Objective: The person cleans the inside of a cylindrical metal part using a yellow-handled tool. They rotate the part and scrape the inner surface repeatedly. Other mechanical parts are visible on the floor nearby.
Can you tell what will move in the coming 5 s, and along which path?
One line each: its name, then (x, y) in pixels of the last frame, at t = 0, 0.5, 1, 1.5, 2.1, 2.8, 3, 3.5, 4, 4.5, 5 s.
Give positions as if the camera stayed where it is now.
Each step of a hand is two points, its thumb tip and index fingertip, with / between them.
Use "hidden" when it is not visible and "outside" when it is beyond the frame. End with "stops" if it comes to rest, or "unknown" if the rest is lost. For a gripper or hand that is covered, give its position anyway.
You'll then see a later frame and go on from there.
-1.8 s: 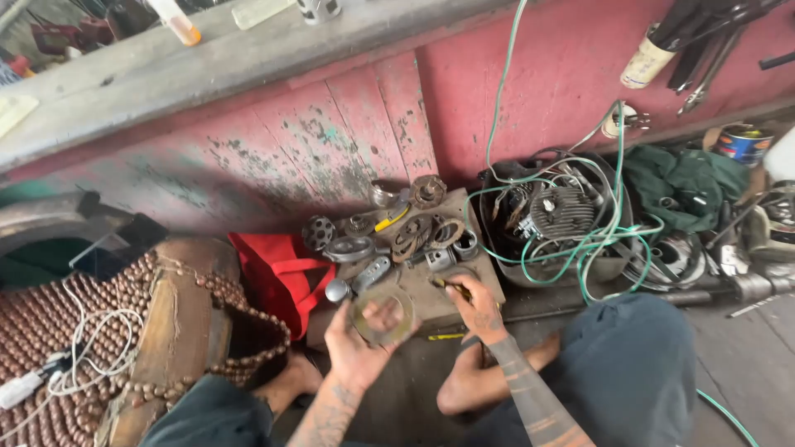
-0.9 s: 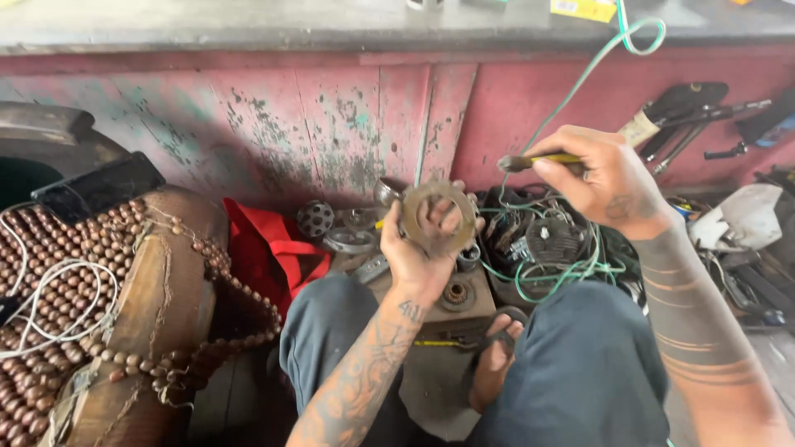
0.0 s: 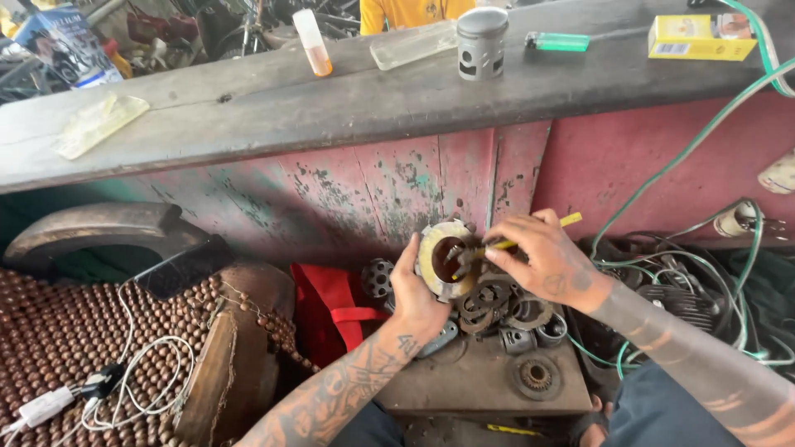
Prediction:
notched metal clutch ring: (448, 258) (472, 264) (460, 288) (457, 286) (466, 287) (469, 294) stops
yellow-handled brush: (515, 240) (531, 227) (505, 251) (500, 252) (511, 245) (517, 238) (525, 235) (526, 228) (508, 244) (519, 231) (511, 243)
left hand: (416, 226)/(448, 224) (439, 236)/(472, 234) (428, 251)/(465, 248) (428, 255)/(458, 255) (438, 249)/(471, 258) (442, 257)/(470, 267) (440, 260)/(472, 267) (447, 256)/(477, 262) (453, 260)/(482, 265) stops
right hand: (485, 250)/(483, 242) (495, 230)/(495, 231) (472, 255)/(470, 257) (465, 257)/(464, 261) (473, 252)/(473, 252) (480, 248)/(479, 246) (490, 238)/(486, 238) (492, 246)/(489, 240) (481, 263)/(482, 265) (488, 252)/(490, 248) (478, 265)/(483, 266)

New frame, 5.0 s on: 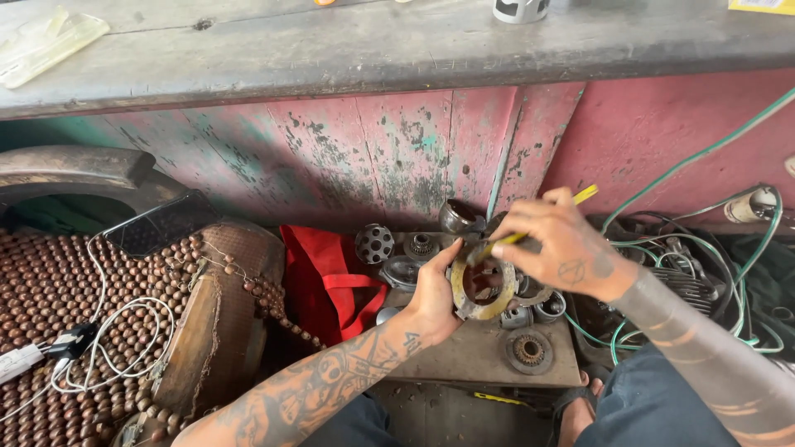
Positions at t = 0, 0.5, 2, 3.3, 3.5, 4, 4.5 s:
yellow-handled brush: (532, 225) (536, 225) (546, 212) (534, 215) (519, 227) (516, 234) (526, 244)
right hand: (492, 247)/(497, 248) (498, 250)/(503, 249) (503, 231)/(506, 229) (494, 238)/(498, 235) (473, 247)/(477, 251) (473, 254)/(478, 255) (480, 259)/(483, 261)

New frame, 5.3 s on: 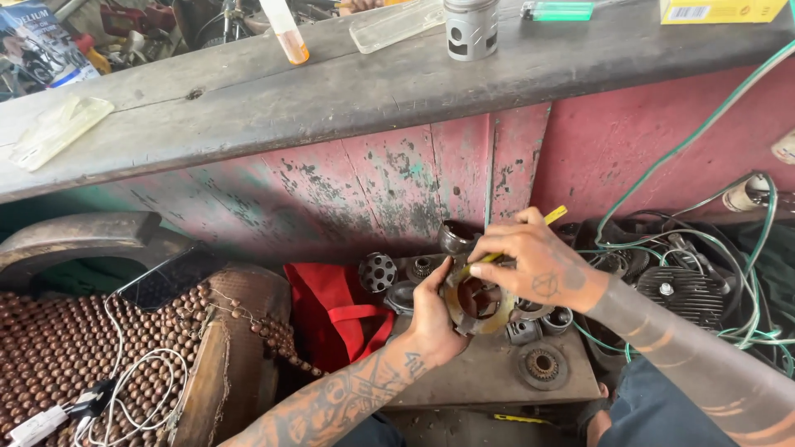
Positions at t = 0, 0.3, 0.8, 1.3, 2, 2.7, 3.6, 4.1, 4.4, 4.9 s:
notched metal clutch ring: (479, 297) (481, 297) (481, 300) (478, 301) (475, 298) (472, 296) (478, 291) (471, 290) (470, 288) (465, 288)
yellow-handled brush: (509, 245) (516, 238) (517, 243) (506, 248) (521, 232) (508, 245) (519, 225) (505, 240) (510, 230) (518, 225)
left hand: (448, 258)/(482, 261) (451, 260)/(490, 261) (456, 249)/(486, 262) (450, 260)/(482, 266) (442, 263)/(477, 263) (440, 259)/(481, 258) (449, 256)/(482, 252) (439, 254)/(476, 253) (436, 254)/(474, 247) (432, 247)/(466, 249)
right hand: (469, 269)/(474, 270) (476, 261)/(481, 263) (477, 264)/(480, 269) (466, 274)/(469, 271) (477, 255)/(483, 252) (472, 265)/(477, 266) (479, 245)/(484, 244) (465, 259)/(470, 263) (468, 242)/(473, 249) (477, 238)/(482, 239)

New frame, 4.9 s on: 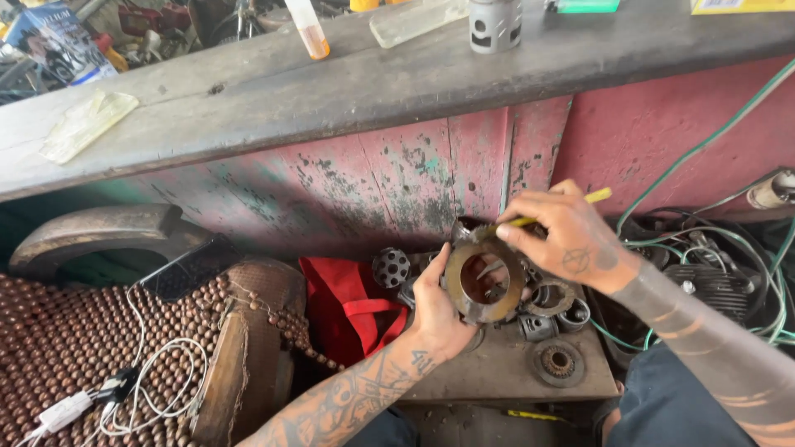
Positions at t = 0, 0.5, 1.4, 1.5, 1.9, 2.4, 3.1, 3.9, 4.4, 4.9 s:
notched metal clutch ring: (484, 279) (482, 271) (479, 263) (480, 257) (475, 252) (483, 260) (490, 261) (496, 267) (495, 264) (491, 272)
yellow-handled brush: (539, 216) (535, 221) (522, 223) (517, 227) (525, 214) (513, 227) (514, 238) (510, 233) (519, 231) (520, 246)
left hand: (452, 238)/(486, 241) (448, 236)/(477, 234) (444, 232)/(483, 226) (442, 227)/(487, 228) (439, 226)/(479, 221) (456, 242)/(474, 217) (465, 248)/(482, 222) (473, 254)/(499, 243) (464, 250)/(495, 239) (463, 261)/(491, 254)
right hand: (497, 230)/(502, 231) (491, 235)/(497, 226) (483, 232)/(487, 232) (476, 237)/(479, 240) (490, 215)/(495, 221) (499, 222)/(506, 234) (490, 238)/(501, 254) (499, 224)/(506, 247) (510, 229)/(519, 247) (491, 245)/(502, 264)

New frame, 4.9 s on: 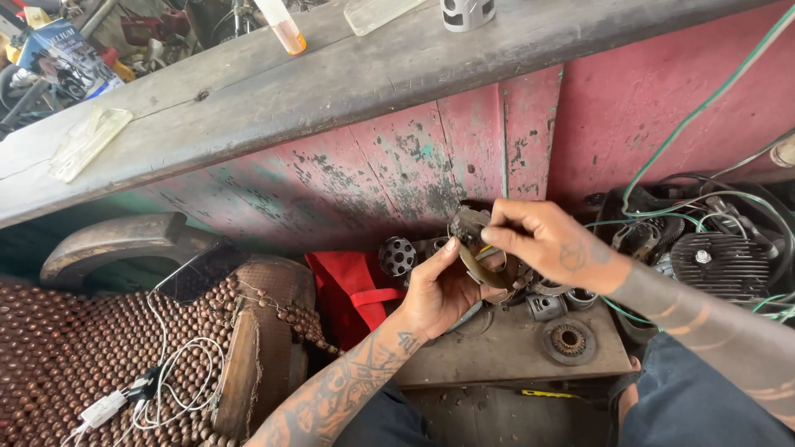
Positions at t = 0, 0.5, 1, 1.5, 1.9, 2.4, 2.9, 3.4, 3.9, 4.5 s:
notched metal clutch ring: (484, 257) (481, 252) (477, 247) (472, 243) (484, 252) (479, 263) (485, 261) (487, 253) (482, 247) (476, 251)
yellow-handled brush: (507, 230) (507, 226) (515, 224) (513, 219) (521, 200) (502, 225) (510, 227) (520, 220) (519, 221) (521, 229)
left hand: (455, 247)/(485, 238) (457, 242)/(485, 225) (448, 241)/(478, 225) (433, 236)/(475, 225) (448, 250)/(486, 224) (455, 241)/(498, 225) (467, 243)/(499, 219) (467, 257)/(495, 231) (462, 248)/(483, 207) (472, 285)/(449, 201)
right hand: (477, 231)/(490, 249) (484, 228)/(496, 246) (498, 219)/(506, 239) (504, 219)/(507, 233) (499, 193)/(510, 208) (480, 217)/(491, 237) (493, 217)/(504, 239) (500, 216)/(513, 225) (493, 218)/(509, 239) (492, 224)/(521, 239)

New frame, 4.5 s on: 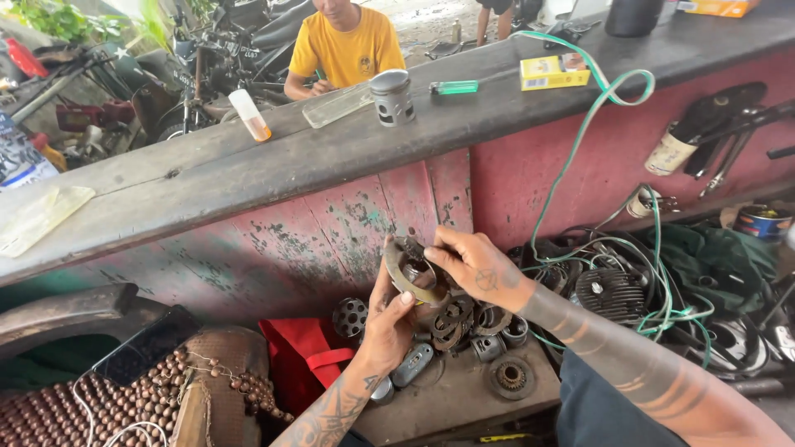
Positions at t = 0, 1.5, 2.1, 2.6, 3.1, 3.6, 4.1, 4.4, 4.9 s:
notched metal clutch ring: (415, 271) outside (529, 392) (479, 265) (445, 227) (456, 334) (460, 315) (463, 325) (454, 337)
yellow-handled brush: (447, 253) outside (574, 313) (544, 252) (491, 218) (529, 339) (532, 319) (526, 339) (516, 329)
left hand: (413, 293)/(392, 237) outside/(495, 390) (468, 364)/(494, 390) (438, 246)/(492, 247) (410, 216)/(454, 213) (417, 311)/(456, 309) (425, 316)/(466, 295) (430, 329)/(471, 310) (415, 343)/(449, 326)
right hand: (425, 251)/(448, 261) outside unknown

